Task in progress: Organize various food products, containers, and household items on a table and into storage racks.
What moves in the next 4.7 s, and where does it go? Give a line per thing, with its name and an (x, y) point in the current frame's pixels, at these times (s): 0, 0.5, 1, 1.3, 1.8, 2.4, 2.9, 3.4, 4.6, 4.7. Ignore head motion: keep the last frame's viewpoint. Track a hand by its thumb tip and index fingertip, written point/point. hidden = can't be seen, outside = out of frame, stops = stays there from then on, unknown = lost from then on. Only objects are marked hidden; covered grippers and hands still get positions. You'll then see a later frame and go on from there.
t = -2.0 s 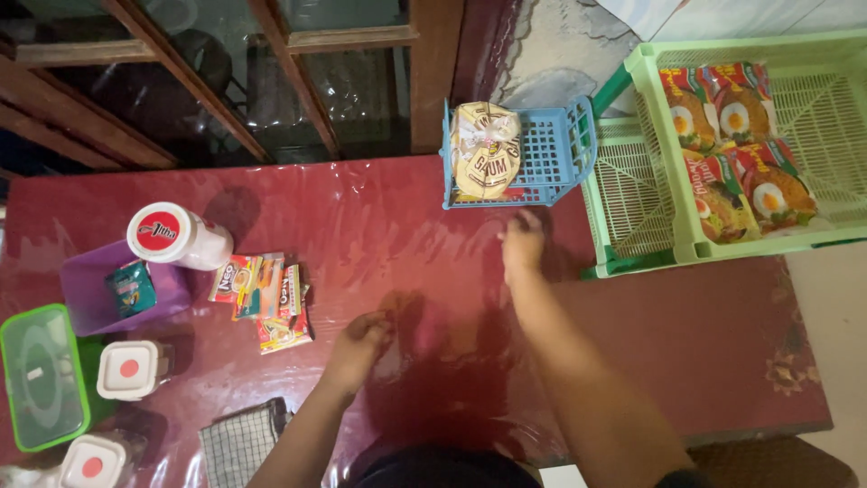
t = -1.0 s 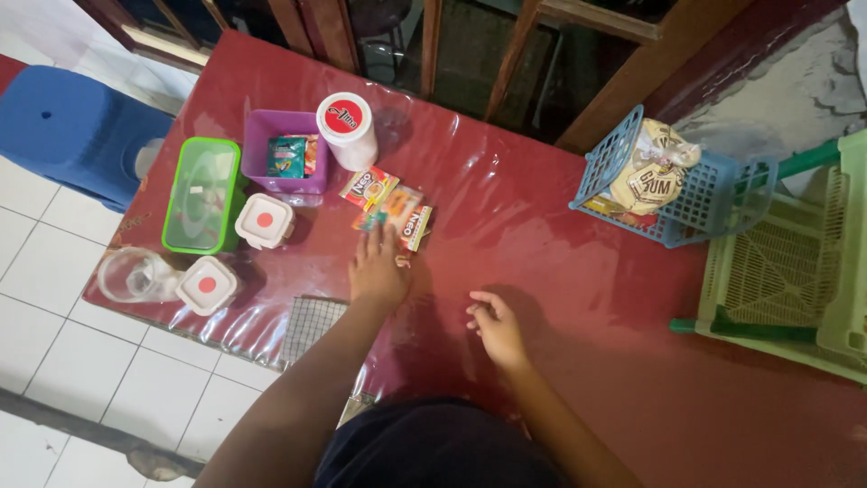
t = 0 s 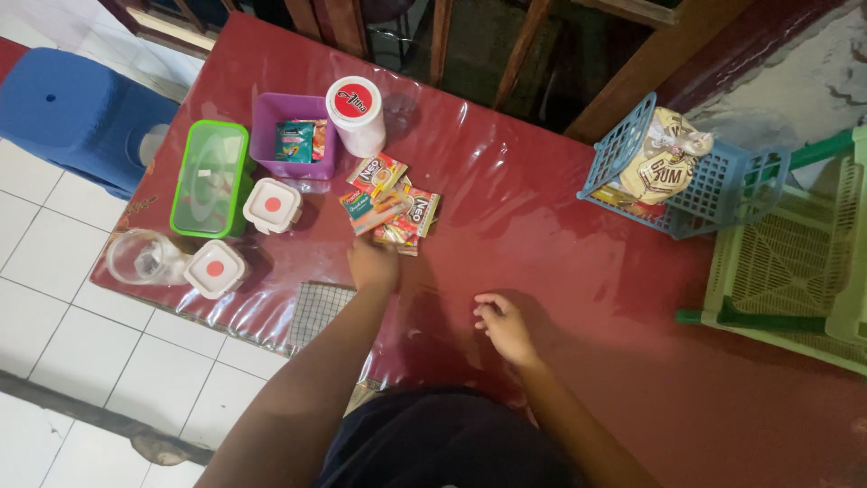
Neo coffee sachet: (396, 240) (412, 262) (506, 278) (529, 287) (672, 227) (708, 163) (715, 164) (746, 137) (717, 166) (717, 166)
Neo coffee sachet: (419, 211) (419, 211) (419, 211) (419, 211) (419, 211) (419, 211) (419, 211) (419, 211) (424, 188) (421, 187)
left hand: (391, 244)/(372, 231) (398, 271)/(400, 272) (485, 298)/(491, 280) (502, 298)/(510, 289) (530, 257)/(530, 243) (556, 248)/(553, 234) (572, 248)/(568, 237) (556, 250)/(557, 241) (409, 203)/(401, 195) (416, 196)/(406, 199)
right hand: (482, 308)/(476, 301) (490, 309)/(482, 303) (521, 295)/(513, 286) (546, 305)/(536, 296) (667, 247)/(663, 250) (700, 190)/(702, 187) (702, 171)/(691, 182) (690, 166)/(713, 155) (505, 273)/(507, 256) (506, 275)/(506, 259)

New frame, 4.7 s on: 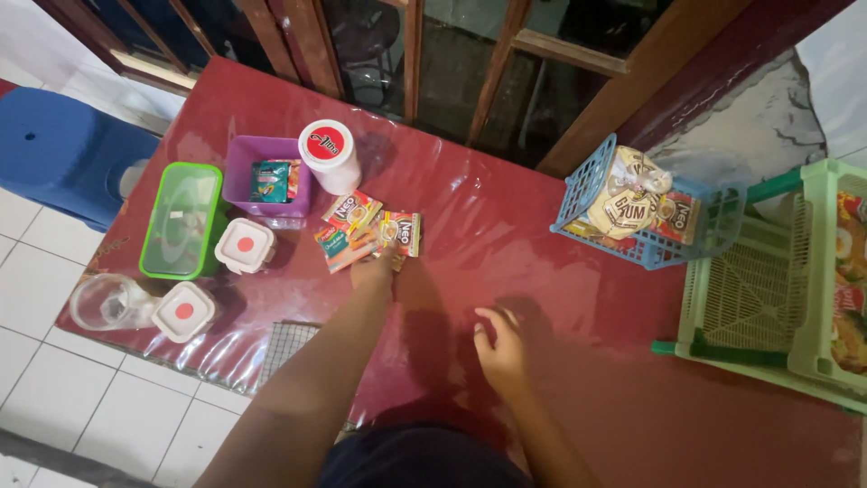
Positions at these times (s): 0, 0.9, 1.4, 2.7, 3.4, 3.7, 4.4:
Neo coffee sachet: (398, 235) (447, 302) (478, 319) (703, 184) (726, 169) (729, 170) (702, 197)
left hand: (394, 243)/(385, 245) (434, 314)/(428, 305) (471, 326)/(473, 317) (529, 279)/(530, 276) (524, 276)/(527, 272) (513, 277)/(517, 274) (436, 313)/(422, 271)
right hand: (478, 326)/(479, 310) (468, 327)/(457, 327) (493, 334)/(484, 327) (698, 204)/(689, 205) (686, 197)/(704, 178) (691, 205)/(718, 183) (481, 328)/(482, 304)

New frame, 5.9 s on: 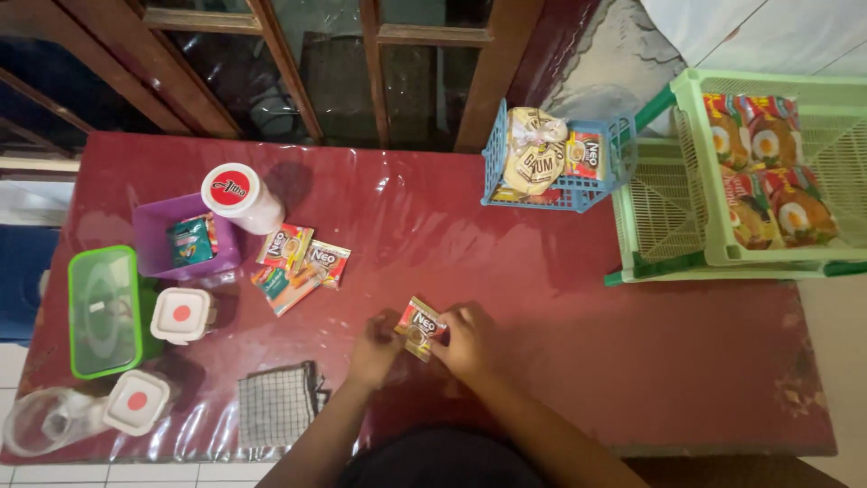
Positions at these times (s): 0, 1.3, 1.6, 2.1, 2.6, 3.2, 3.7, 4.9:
Neo coffee sachet: (421, 328) (573, 172) (574, 134) (592, 115) (586, 149) stops
Neo coffee sachet: (325, 262) (325, 262) (325, 262) (325, 262) (325, 262) (356, 277) (450, 349) (516, 256)
left hand: (401, 336)/(388, 309) (431, 276)/(437, 272) (437, 271)/(442, 266) (433, 271)/(439, 266) (402, 304)/(402, 295) (402, 328)/(379, 285) (423, 364)/(413, 343) (433, 299)/(426, 282)
right hand: (431, 342)/(441, 323) (581, 189)/(578, 187) (576, 147)/(571, 155) (574, 149)/(585, 112) (554, 200)/(572, 171) (457, 338)/(454, 316) (450, 349)/(468, 327) (525, 276)/(513, 272)

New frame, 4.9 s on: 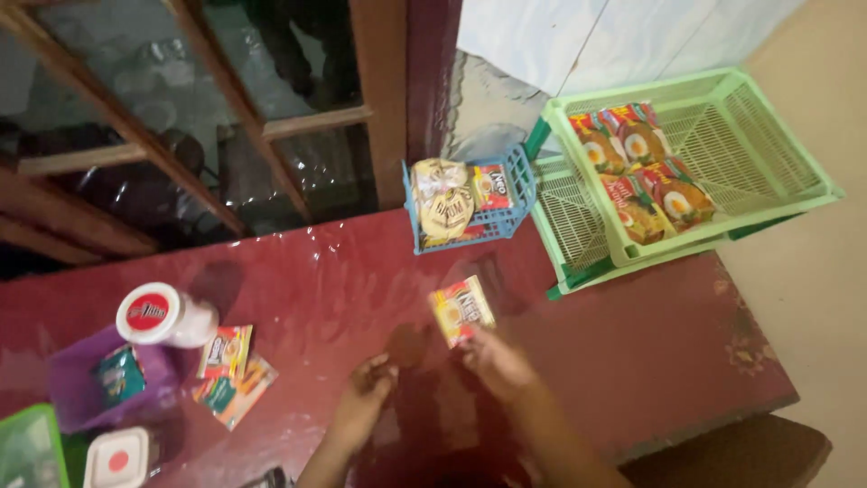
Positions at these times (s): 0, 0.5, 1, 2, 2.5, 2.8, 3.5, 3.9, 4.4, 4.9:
Neo coffee sachet: (462, 310) (494, 175) (499, 162) (497, 185) stops
Neo coffee sachet: (225, 352) (225, 352) (225, 352) (225, 352) (225, 352) (225, 352) (225, 352) (225, 352) (250, 342) (260, 366)
left hand: (393, 375)/(385, 358) (397, 348)/(401, 330) (393, 348)/(396, 333) (381, 351)/(406, 348) (272, 407)/(294, 366) (340, 466)/(312, 407) outside outside outside outside/(201, 477)
right hand: (474, 328)/(463, 327) (512, 187)/(506, 187) (494, 182)/(495, 177) (397, 324)/(396, 277) (386, 379)/(379, 362) (315, 400)/(280, 419) (261, 457)/(250, 428) (263, 385)/(263, 383) (253, 341)/(266, 340) (282, 369)/(284, 362)

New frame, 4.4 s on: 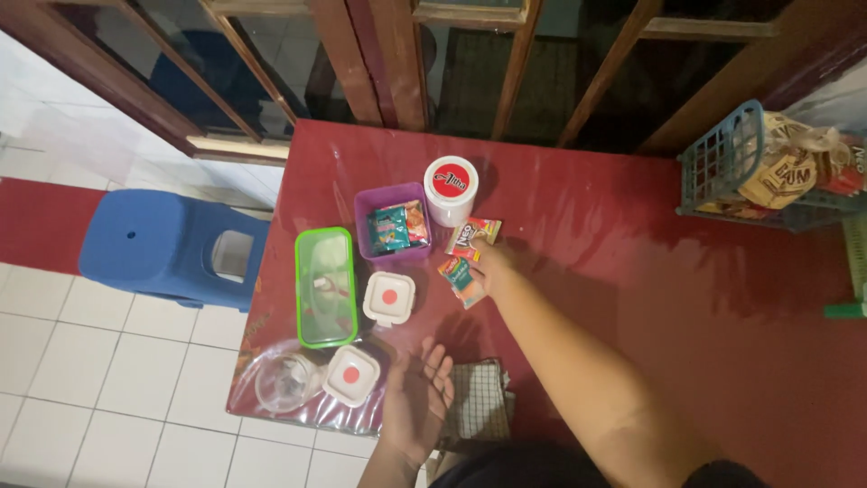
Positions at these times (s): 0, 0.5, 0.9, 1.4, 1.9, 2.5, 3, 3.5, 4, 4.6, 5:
Neo coffee sachet: (473, 237) (515, 264) (647, 323) (736, 359) (782, 330) (807, 348) (790, 340) (799, 350) (788, 328) (838, 186) (807, 159)
left hand: (403, 351)/(429, 340) (435, 353)/(457, 342) (555, 348)/(567, 345) (624, 338)/(628, 339) (787, 333)/(786, 335) (830, 366)/(814, 348) (827, 336)/(807, 327) (849, 360)/(832, 348) (832, 340)/(822, 331) (802, 297)/(770, 283) (805, 305)/(777, 291)
right hand: (472, 237)/(477, 240) (528, 275)/(522, 269) (659, 334)/(645, 327) (746, 362)/(735, 363) (830, 357)/(801, 351) (844, 345)/(809, 339) (824, 361)/(802, 360) (852, 337)/(821, 329) (840, 335)/(822, 326) outside (836, 183)/(830, 182)

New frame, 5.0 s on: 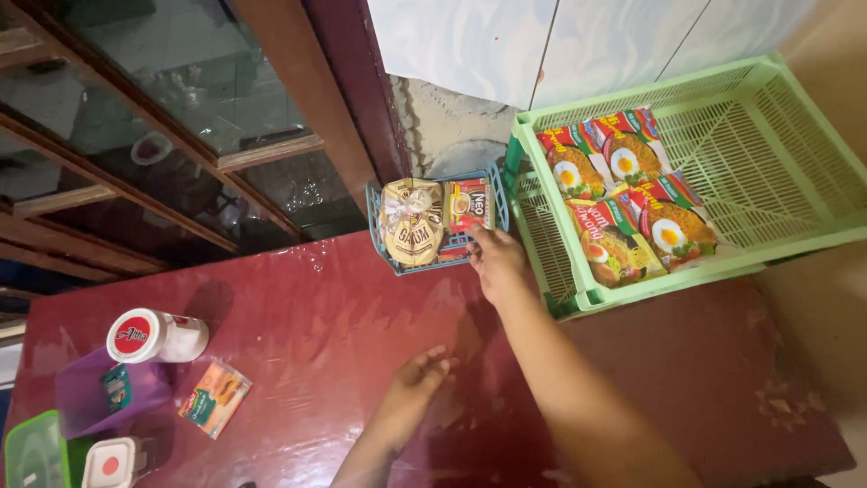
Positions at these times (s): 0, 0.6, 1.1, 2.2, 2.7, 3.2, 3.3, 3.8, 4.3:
small square container with red-dotted white lid: outside outside outside outside outside outside outside outside (387, 467)
left hand: (441, 365)/(444, 349) (445, 371)/(450, 355) (442, 364)/(445, 350) outside/(319, 448) outside outside outside outside (378, 454)/(392, 434)
right hand: (475, 228)/(474, 227) (487, 218)/(482, 227) (445, 217)/(464, 178) outside outside outside outside outside/(157, 483) outside/(405, 414)

